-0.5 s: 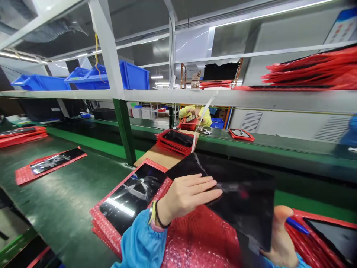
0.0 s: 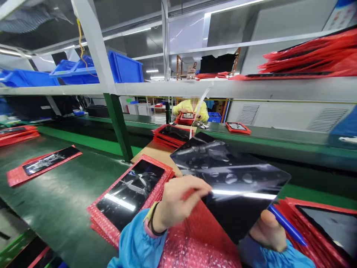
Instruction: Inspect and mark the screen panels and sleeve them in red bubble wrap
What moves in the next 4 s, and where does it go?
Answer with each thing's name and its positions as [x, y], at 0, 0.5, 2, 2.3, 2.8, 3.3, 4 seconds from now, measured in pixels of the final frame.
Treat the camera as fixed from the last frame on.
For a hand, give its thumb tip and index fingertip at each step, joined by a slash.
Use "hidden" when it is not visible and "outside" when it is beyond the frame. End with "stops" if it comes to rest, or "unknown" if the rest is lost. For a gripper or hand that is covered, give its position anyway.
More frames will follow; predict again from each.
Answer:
black screen panel: [231, 182] [226, 178] [198, 163] [196, 164] [197, 165] [198, 165] [190, 175]
blue pen: [287, 225] [287, 228] [255, 225] [249, 227] [251, 227] [250, 228] [276, 241]
clear protective film: [230, 179] [226, 176] [182, 150] [179, 151] [179, 149] [180, 149] [183, 149]
left hand: [203, 189]/[211, 194] [176, 155]/[176, 154] [166, 165]/[169, 165] [162, 170]/[164, 170] [160, 165]/[163, 165] [162, 163]/[164, 163] [157, 151]/[158, 154]
right hand: [265, 207]/[238, 180] [252, 199]/[240, 178] [220, 212]/[229, 176] [217, 213]/[235, 180] [227, 216]/[236, 180] [228, 219]/[236, 181] [240, 217]/[235, 202]

